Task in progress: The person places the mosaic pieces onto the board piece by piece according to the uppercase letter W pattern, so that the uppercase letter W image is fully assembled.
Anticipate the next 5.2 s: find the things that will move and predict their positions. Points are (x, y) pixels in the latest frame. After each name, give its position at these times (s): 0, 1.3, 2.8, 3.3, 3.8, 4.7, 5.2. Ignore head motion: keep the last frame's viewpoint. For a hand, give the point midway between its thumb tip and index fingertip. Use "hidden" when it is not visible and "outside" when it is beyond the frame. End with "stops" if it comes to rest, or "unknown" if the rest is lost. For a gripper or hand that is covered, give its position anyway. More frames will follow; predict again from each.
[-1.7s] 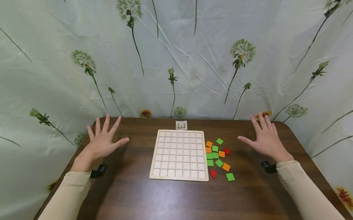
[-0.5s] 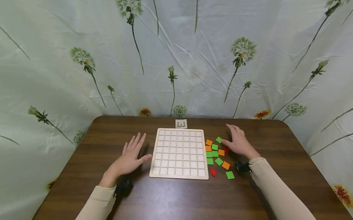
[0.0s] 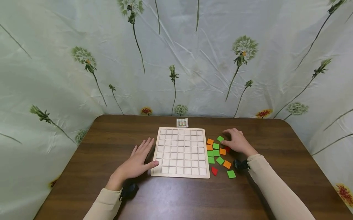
green square tile: (221, 139) (220, 136) (202, 139) (197, 143) (195, 143) stops
left hand: (154, 151) (157, 161) (157, 161) unknown
right hand: (221, 137) (221, 138) (201, 140) (198, 143) (195, 144) (194, 144) (200, 140)

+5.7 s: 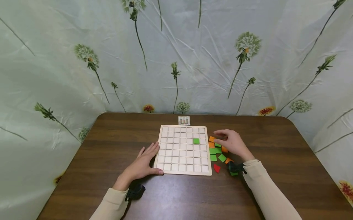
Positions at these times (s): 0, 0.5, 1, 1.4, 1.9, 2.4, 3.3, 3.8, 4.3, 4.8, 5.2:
orange square tile: (224, 149) (224, 149) (224, 149) (224, 149) (224, 148) (223, 145) (209, 144) (202, 145) (199, 147) stops
right hand: (214, 137) (223, 144) (225, 151) (225, 152) (225, 151) (224, 147) (209, 145) (202, 147) (198, 147) stops

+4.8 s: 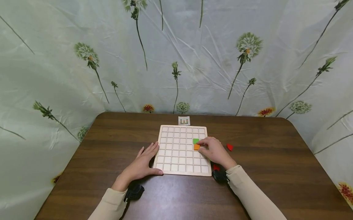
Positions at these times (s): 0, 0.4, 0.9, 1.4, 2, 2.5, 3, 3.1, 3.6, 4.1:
right hand: (196, 148) (196, 148) (197, 148) (209, 147) (220, 154) (221, 159) (221, 161) (221, 161) (222, 161) (219, 158)

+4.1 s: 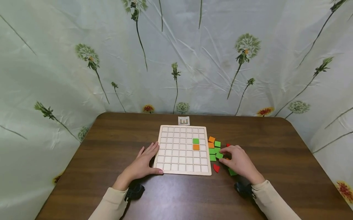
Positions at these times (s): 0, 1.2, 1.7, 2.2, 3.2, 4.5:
green square tile: (220, 156) (206, 152) (200, 153) stops
right hand: (219, 158) (204, 154) (199, 154) (196, 154) (198, 154) (216, 166)

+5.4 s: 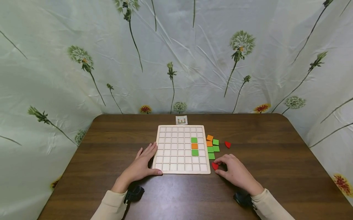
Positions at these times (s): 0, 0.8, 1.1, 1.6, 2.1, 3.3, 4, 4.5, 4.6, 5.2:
red quarter-circle tile: (215, 166) (212, 163) (207, 162) (201, 160) (198, 160) stops
right hand: (214, 169) (211, 166) (207, 164) (201, 163) (197, 162) (195, 161) (194, 160) (194, 158) (194, 157) (203, 157)

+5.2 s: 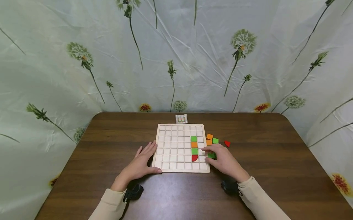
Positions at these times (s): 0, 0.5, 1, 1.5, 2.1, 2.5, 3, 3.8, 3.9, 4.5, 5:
green square tile: (211, 155) (211, 155) (211, 155) (211, 155) (212, 157) (211, 158) (212, 156) (208, 156) (207, 156) (200, 156) (193, 156)
right hand: (202, 156) (216, 156) (213, 157) (212, 158) (212, 160) (211, 161) (212, 159) (209, 158) (208, 158) (200, 159) (193, 158)

